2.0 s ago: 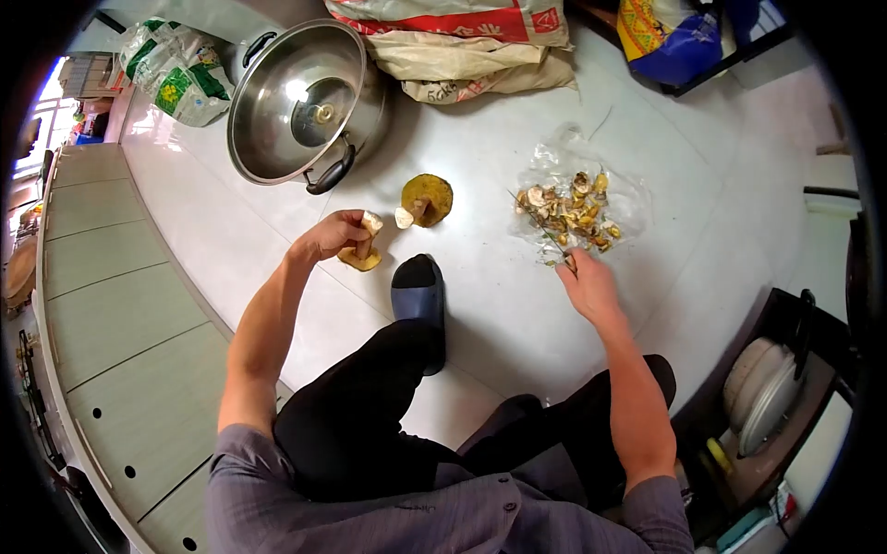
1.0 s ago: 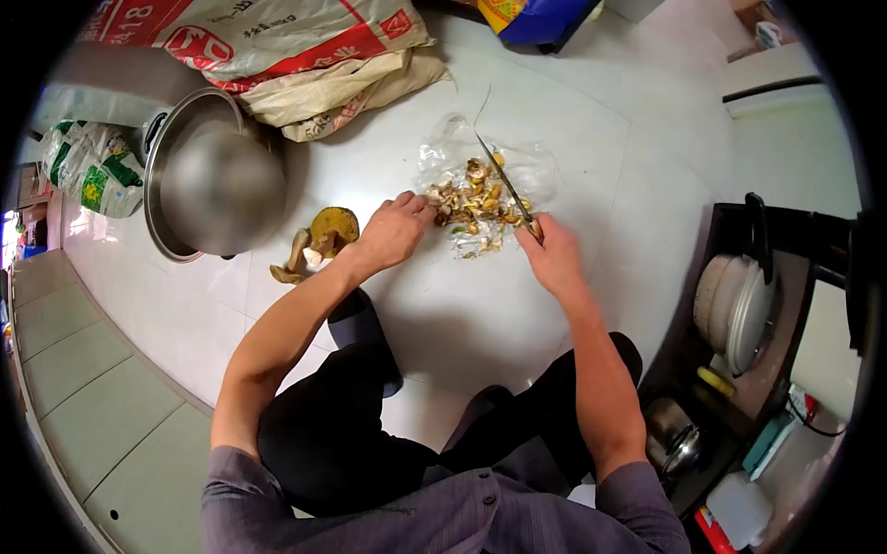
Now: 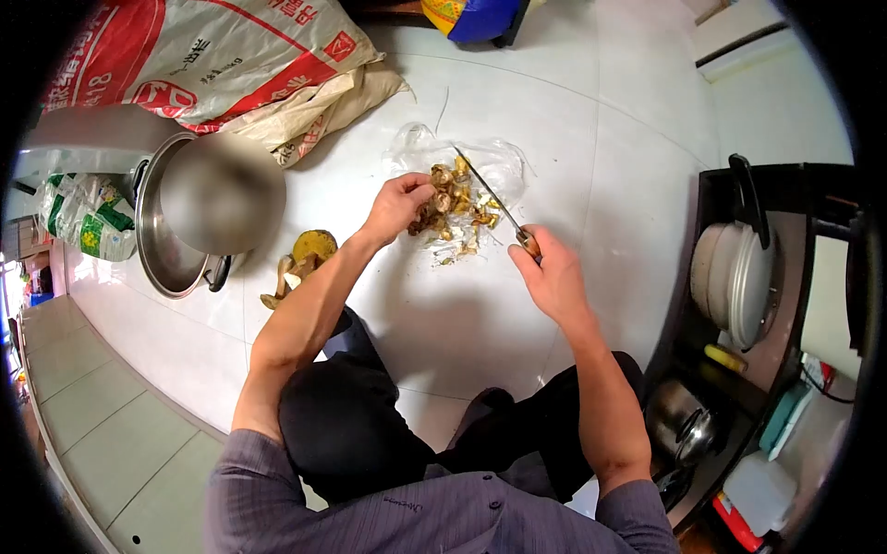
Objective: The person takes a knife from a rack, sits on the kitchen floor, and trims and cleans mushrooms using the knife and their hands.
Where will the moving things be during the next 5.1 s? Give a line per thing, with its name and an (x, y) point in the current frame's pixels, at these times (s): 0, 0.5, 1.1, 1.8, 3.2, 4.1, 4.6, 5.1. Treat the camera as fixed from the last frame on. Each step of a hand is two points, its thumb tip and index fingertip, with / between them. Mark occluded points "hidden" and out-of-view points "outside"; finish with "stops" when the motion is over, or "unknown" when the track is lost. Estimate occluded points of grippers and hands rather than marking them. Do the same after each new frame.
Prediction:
kitchen knife with dark handle: (498, 202) (473, 189) (483, 187) (491, 186) (482, 208) (468, 244) (475, 254) (429, 253)
small brown-capped mushroom: (427, 202) (424, 202) (445, 211) (452, 219) (398, 261) (403, 275) (407, 266) (414, 265)
left hand: (432, 188)/(432, 189) (404, 187)/(425, 191) (421, 208)/(425, 198) (434, 204)/(449, 201) (405, 250)/(404, 257) (411, 264)/(413, 268) (412, 248)/(419, 254) (418, 247)/(430, 256)
right hand: (515, 250)/(526, 236) (473, 240)/(484, 241) (464, 229)/(467, 220) (472, 227)/(467, 209) (489, 239)/(498, 237) (477, 269)/(485, 259) (486, 276)/(492, 264) (466, 283)/(460, 254)

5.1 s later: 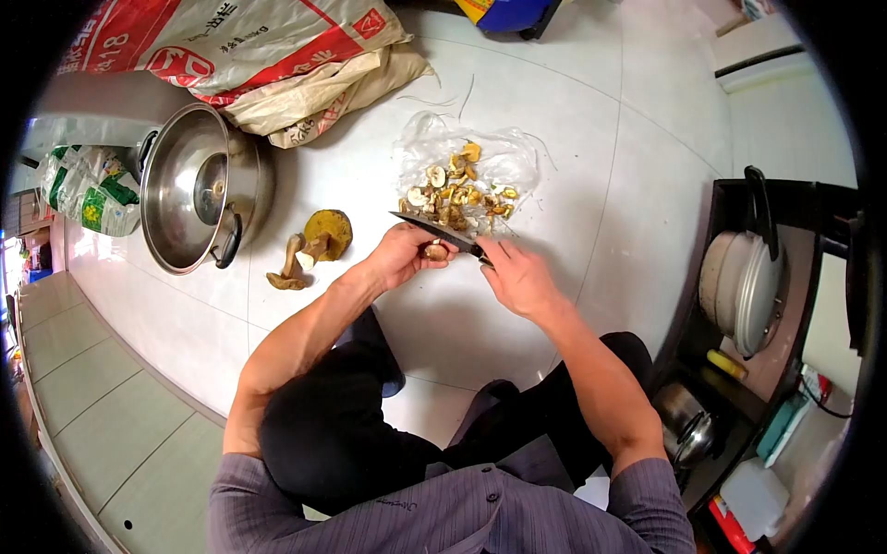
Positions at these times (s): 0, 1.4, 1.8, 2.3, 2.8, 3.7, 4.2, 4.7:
kitchen knife with dark handle: (452, 238) (487, 239) (440, 249) (491, 244) (489, 239) (471, 217) (471, 196) (511, 192)
small brown-capped mushroom: (435, 249) (419, 258) (431, 252) (434, 244) (407, 265) (435, 266) (435, 264) (385, 267)
left hand: (441, 231)/(453, 241) (419, 254)/(431, 243) (432, 246)/(437, 241) (432, 244)/(441, 233) (408, 271)/(410, 262) (426, 270)/(430, 244) (425, 260)/(427, 242) (382, 276)/(386, 271)
right hand: (488, 271)/(484, 241) (495, 261)/(495, 240) (477, 271)/(469, 246) (507, 267)/(508, 250) (505, 265)/(506, 247) (469, 267)/(473, 256) (452, 257)/(456, 240) (503, 228)/(506, 221)

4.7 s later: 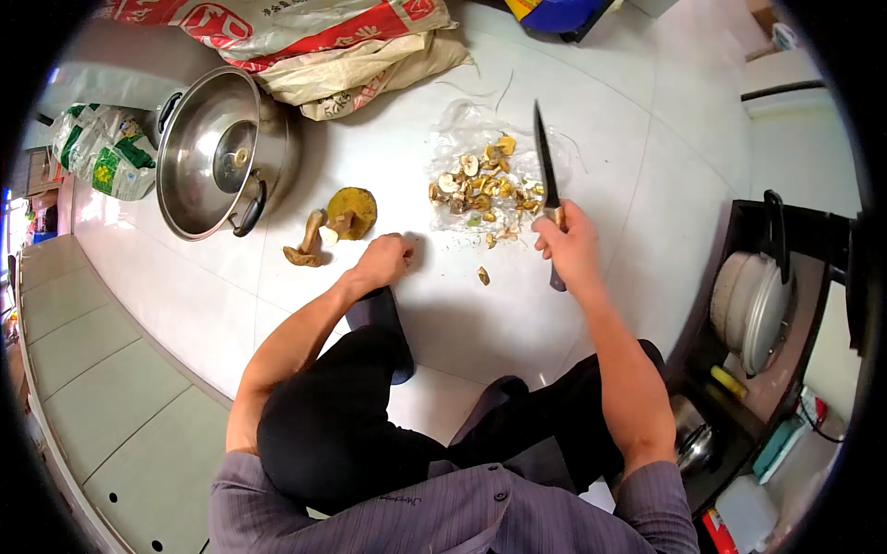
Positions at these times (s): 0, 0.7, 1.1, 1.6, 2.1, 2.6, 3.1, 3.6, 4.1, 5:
kitchen knife with dark handle: (549, 187) (585, 192) (565, 178) (529, 195) (539, 191) (536, 196) (539, 193) (545, 192) (541, 203) (600, 225)
small brown-capped mushroom: (410, 251) (402, 250) (396, 244) (472, 227) (502, 230) (505, 235) (497, 236) (498, 228) (500, 230) hidden
left hand: (405, 260)/(409, 255) (481, 194)/(481, 180) (401, 255)/(391, 245) (457, 228)/(461, 223) (487, 232)/(494, 228) (491, 249)/(494, 232) (481, 238)/(490, 228) (467, 223)/(487, 214) (472, 230)/(485, 221) (499, 179)/(487, 160)
right hand: (538, 221)/(541, 215) (576, 230)/(579, 218) (561, 218)/(564, 204) (511, 233)/(508, 223) (512, 239)/(507, 230) (508, 249)/(508, 241) (509, 244)/(506, 231) (519, 234)/(511, 220) (513, 234)/(510, 227) (579, 248)/(577, 247)

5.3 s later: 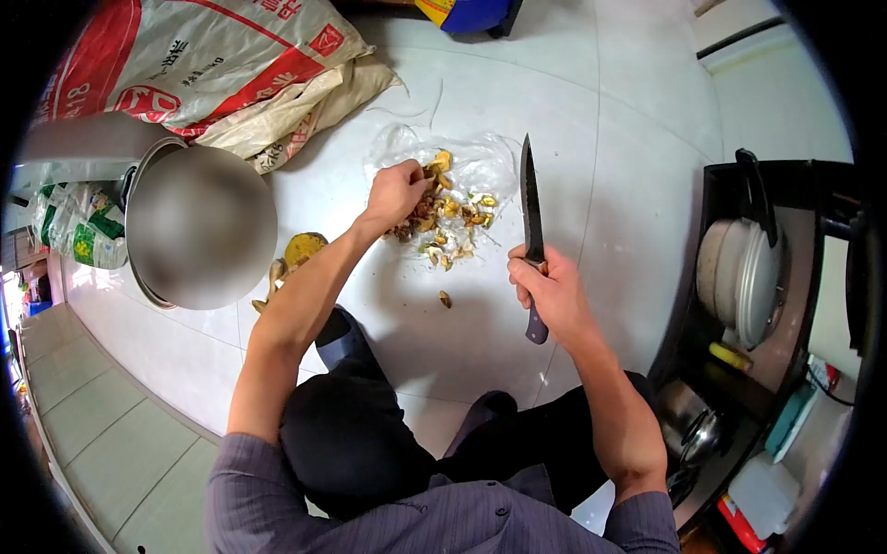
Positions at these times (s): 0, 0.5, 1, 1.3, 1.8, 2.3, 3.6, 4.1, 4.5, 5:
kitchen knife with dark handle: (532, 229) (491, 219) (468, 206) (470, 206) (445, 221) (442, 237) (478, 240) (466, 246) (462, 258) (565, 225)
small yellow mushroom with thin stem: (441, 162) (435, 223) (428, 246) (423, 245) (415, 256) (416, 277) (421, 272) (430, 274) (427, 286) hidden
left hand: (425, 184)/(418, 181) (397, 230)/(404, 223) (414, 276)/(417, 262) (419, 269)/(419, 258) (410, 259)/(411, 252) (403, 271)/(409, 263) (415, 256)/(422, 258) (418, 269)/(422, 260) (429, 280)/(430, 274) (463, 208)/(460, 207)
right hand: (513, 264)/(513, 263) (468, 248)/(470, 243) (444, 242)/(446, 233) (435, 250)/(434, 237) (423, 273)/(416, 245) (416, 275)/(419, 266) (476, 272)/(482, 266) (446, 272)/(443, 265) (443, 283)/(448, 286) (537, 236)/(530, 236)

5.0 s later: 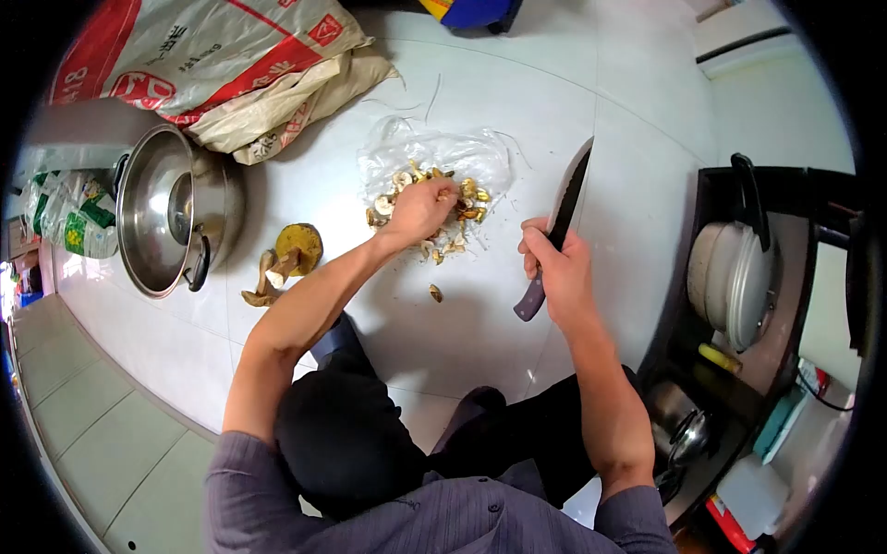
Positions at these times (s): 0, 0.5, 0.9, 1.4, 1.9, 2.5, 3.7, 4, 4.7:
kitchen knife with dark handle: (560, 222) (567, 231) (491, 211) (474, 206) (454, 241) (454, 222) (428, 230) (464, 239) (512, 227)
small yellow-capped mushroom: hidden (469, 197) (460, 224) (443, 222) (433, 235) (418, 233) (422, 252) (400, 244) hidden
left hand: (456, 202)/(453, 201) (466, 200)/(462, 197) (453, 242)/(453, 243) (419, 247)/(432, 220) (418, 220)/(437, 224) (411, 221)/(420, 218) (431, 239)/(429, 239) (406, 229)/(411, 224) (412, 164)/(410, 157)
right hand: (531, 231)/(524, 232) (538, 244)/(531, 244) (461, 230)/(466, 230) (447, 239)/(444, 222) (447, 247)/(446, 217) (465, 225)/(466, 214) (457, 248)/(453, 235) (481, 259)/(488, 258) (515, 253)/(519, 247)

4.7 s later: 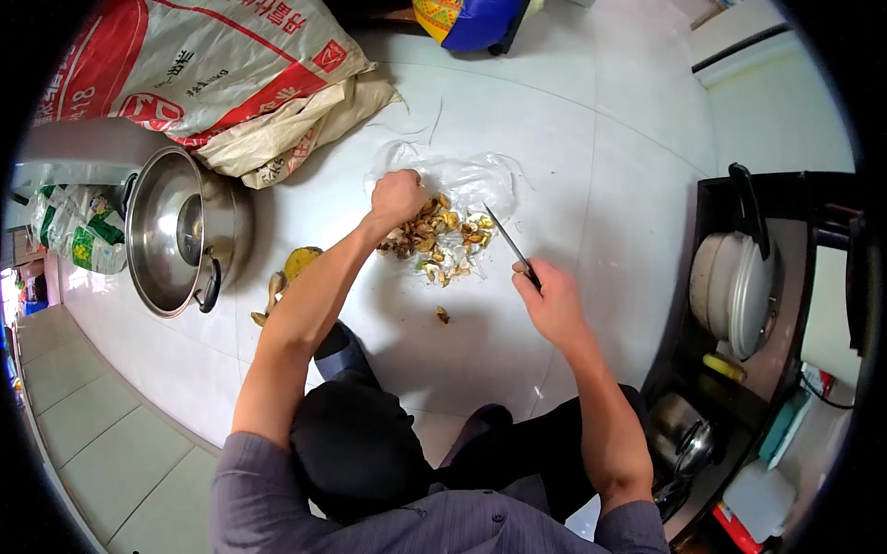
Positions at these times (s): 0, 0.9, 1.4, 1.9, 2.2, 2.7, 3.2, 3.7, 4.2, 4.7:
kitchen knife with dark handle: (516, 251) (500, 254) (505, 227) (466, 221) (472, 234) (459, 246) (434, 264) (470, 210) (429, 182) (424, 251)
small pale yellow mushroom: hidden hidden (455, 238) (439, 259) (438, 250) (437, 248) (440, 259) (382, 303) hidden hidden
small slender yellow mushroom piece: hidden hidden hidden hidden hidden hidden hidden hidden (446, 194) (401, 251)
left hand: (417, 189)/(415, 182) (419, 198)/(417, 195) (444, 248)/(442, 247) (435, 268)/(433, 262) (426, 257)/(429, 247) (436, 255)/(438, 250) (435, 269)/(438, 263) (388, 278)/(388, 278) (358, 301)/(362, 293) (390, 266)/(399, 257)
right hand: (518, 276)/(522, 269) (506, 279)/(508, 269) (481, 260)/(485, 244) (453, 248)/(458, 250) (455, 243)/(454, 246) (463, 256)/(460, 243) (464, 273)/(458, 264) (478, 234)/(482, 229) (446, 202)/(445, 185) (403, 256)/(403, 268)

